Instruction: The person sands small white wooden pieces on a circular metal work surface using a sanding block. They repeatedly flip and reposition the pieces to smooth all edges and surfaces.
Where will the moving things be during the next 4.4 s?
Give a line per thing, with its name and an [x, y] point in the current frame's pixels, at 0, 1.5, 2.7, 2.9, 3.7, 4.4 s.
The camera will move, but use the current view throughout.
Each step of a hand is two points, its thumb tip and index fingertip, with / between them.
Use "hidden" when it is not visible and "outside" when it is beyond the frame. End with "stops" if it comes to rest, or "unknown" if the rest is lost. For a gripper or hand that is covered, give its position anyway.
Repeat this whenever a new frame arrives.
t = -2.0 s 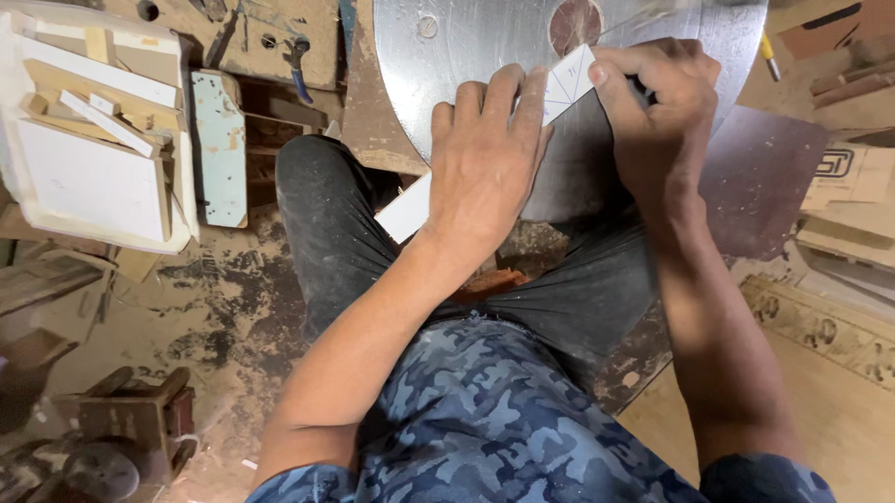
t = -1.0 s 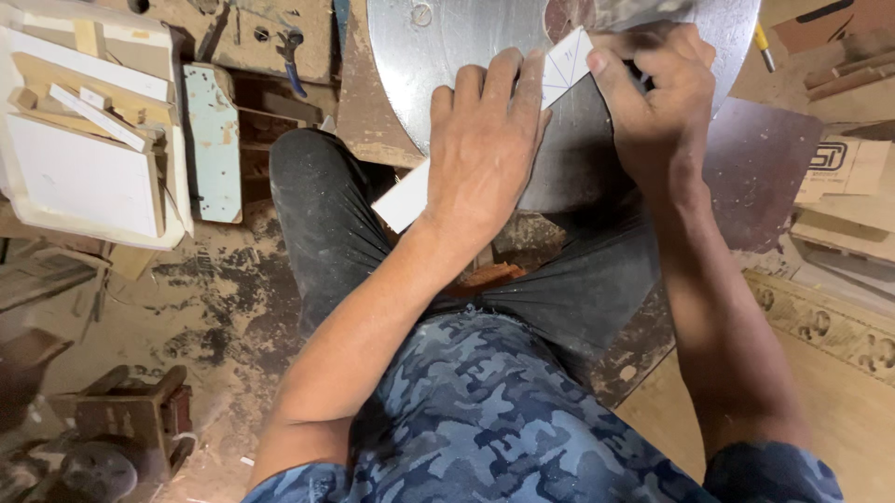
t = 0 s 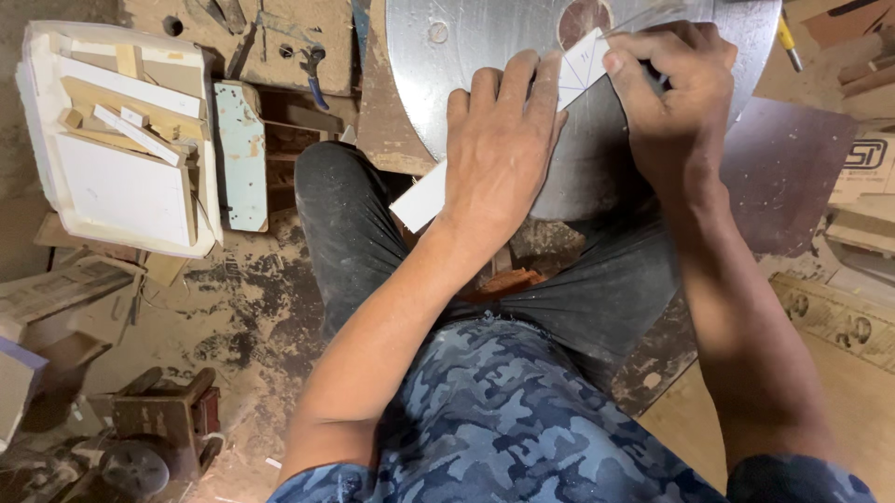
long white wooden strip: [503, 131] [508, 117] [508, 113] [507, 112] [502, 108] [510, 103]
left hand: [562, 115]/[548, 50] [561, 100]/[548, 34] [564, 94]/[551, 29] [563, 95]/[551, 28] [565, 86]/[549, 21] [568, 85]/[555, 20]
right hand: [617, 69]/[613, 60] [626, 48]/[617, 36] [637, 42]/[625, 37] [637, 39]/[636, 35] [619, 31]/[616, 19] [644, 29]/[659, 22]

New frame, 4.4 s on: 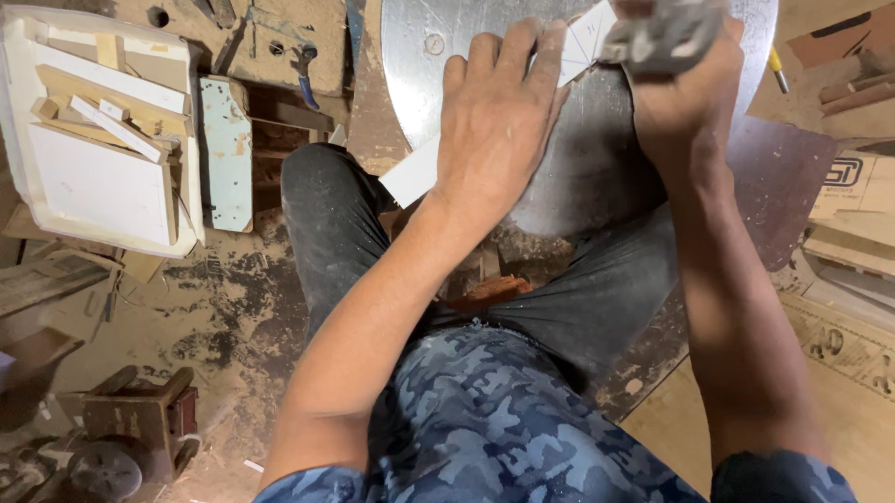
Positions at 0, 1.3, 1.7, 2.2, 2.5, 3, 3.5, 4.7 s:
long white wooden strip: [503, 106] [503, 100] [500, 101] [500, 97] [504, 95] [503, 93] stops
left hand: [561, 91]/[550, 26] [559, 129]/[577, 77] [560, 131]/[575, 78] [565, 128]/[573, 74] [564, 127]/[576, 73] [561, 126]/[575, 75] [566, 124]/[573, 70] [576, 125]/[580, 65]
right hand: [635, 39]/[650, 33] [613, 138]/[625, 106] [611, 133]/[627, 111] [607, 132]/[633, 118] [615, 132]/[628, 90] [617, 128]/[633, 92] [621, 129]/[633, 93] [613, 125]/[634, 78]

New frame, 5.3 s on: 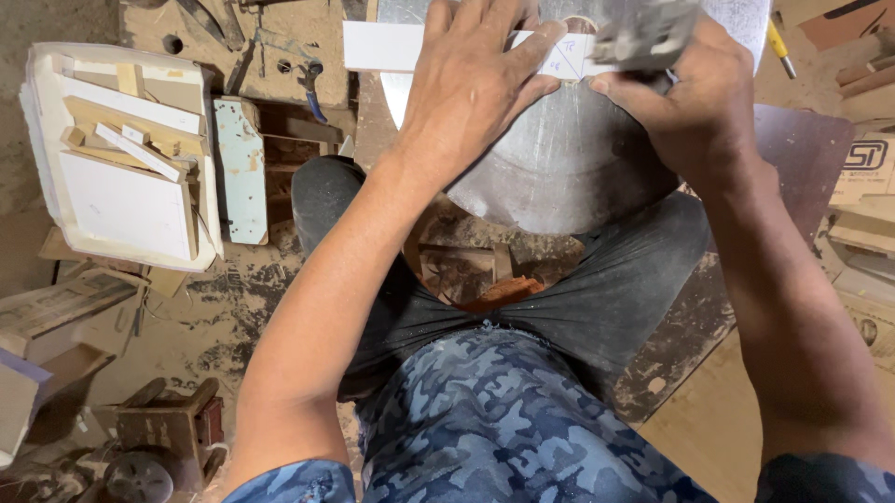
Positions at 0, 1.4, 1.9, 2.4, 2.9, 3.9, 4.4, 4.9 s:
long white wooden strip: [484, 52] [482, 43] [479, 37] [485, 30] [394, 72] [257, 263] [463, 66] [534, 66]
right hand: [605, 85]/[618, 59] [605, 76]/[627, 56] [609, 70]/[634, 26] [622, 75]/[638, 47] [606, 106]/[620, 75] [356, 240]/[337, 200] [557, 133]/[557, 110] [576, 110]/[576, 95]

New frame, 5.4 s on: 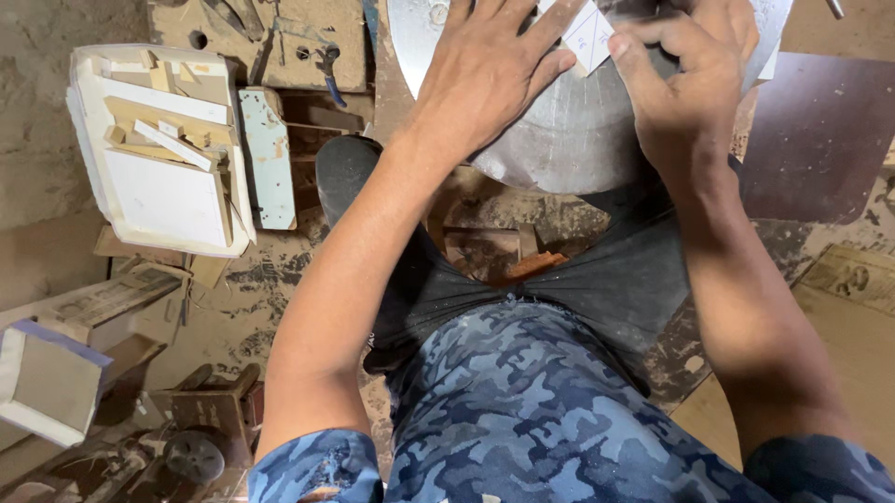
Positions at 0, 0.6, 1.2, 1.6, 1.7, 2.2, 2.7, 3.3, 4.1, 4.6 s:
long white wooden strip: [571, 17] [572, 11] [576, 5] [573, 2] outside outside outside outside outside outside
left hand: [572, 53]/outside [572, 53]/outside [573, 46]/outside [572, 47]/outside [573, 46]/outside [573, 43]/outside [574, 41]/outside [578, 44]/outside [580, 28]/outside [580, 23]/outside
right hand: [619, 51]/[621, 44] [624, 50]/[622, 36] [628, 44]/[630, 35] [624, 47]/[628, 30] [623, 42]/[629, 29] [627, 43]/[629, 35] [628, 44]/[626, 32] [625, 33]/[630, 31] [641, 23]/[632, 27] [641, 6]/[641, 36]

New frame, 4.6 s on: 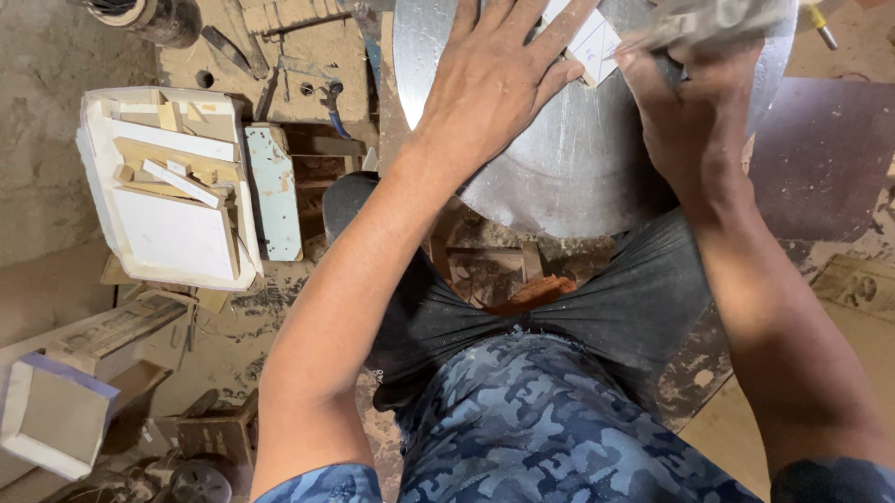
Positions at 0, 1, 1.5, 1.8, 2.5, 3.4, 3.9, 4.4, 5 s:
long white wooden strip: [578, 24] [576, 14] [576, 12] [580, 8] [571, 21] [494, 121] [487, 110] [486, 104] [493, 103]
left hand: [579, 68]/outside [581, 66]/outside [579, 57]/outside [579, 55]/outside [565, 62]/outside [540, 140]/[540, 93] [529, 131]/[535, 77] stops
right hand: [638, 49]/[639, 76] [638, 53]/[658, 15] [655, 46]/[650, 40] [641, 47]/[648, 43] [651, 40]/[651, 38] [589, 143]/[593, 125] [598, 135]/[592, 114] stops

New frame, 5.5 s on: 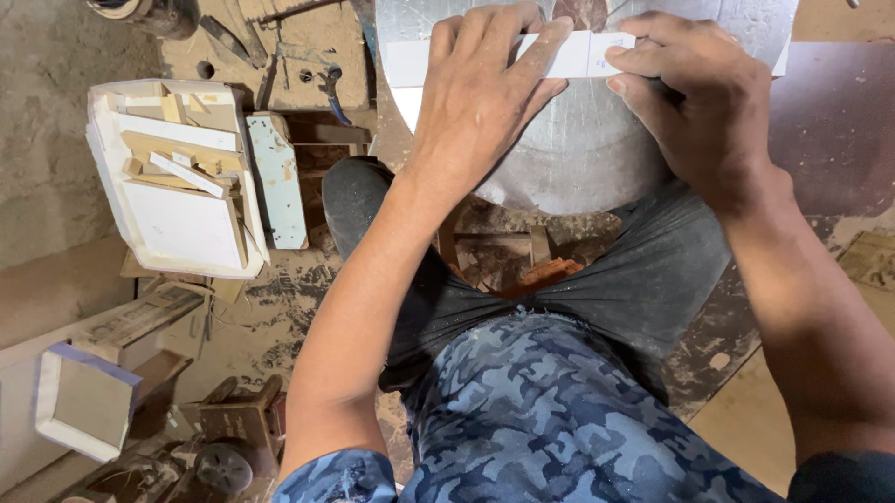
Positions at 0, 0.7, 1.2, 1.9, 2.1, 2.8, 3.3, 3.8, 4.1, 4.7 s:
long white wooden strip: [510, 60] [509, 59] [508, 60] [511, 59] [512, 57] [515, 51] [520, 55] [520, 56] [519, 56] [526, 49]
left hand: [560, 83]/[565, 21] [563, 79]/[563, 17] [563, 82]/[563, 17] [566, 77]/[566, 13] [566, 78]/[567, 13] [566, 79]/[567, 15] [576, 82]/[576, 14] [575, 82]/[575, 16] [574, 79]/[577, 16] [579, 75]/[584, 8]
right hand: [618, 85]/[623, 65] [621, 81]/[625, 58] [622, 76]/[622, 60] [625, 76]/[625, 62] [626, 76]/[630, 59] [633, 74]/[630, 54] [633, 73]/[635, 55] [631, 74]/[634, 56] [636, 75]/[637, 58] [635, 65]/[643, 50]

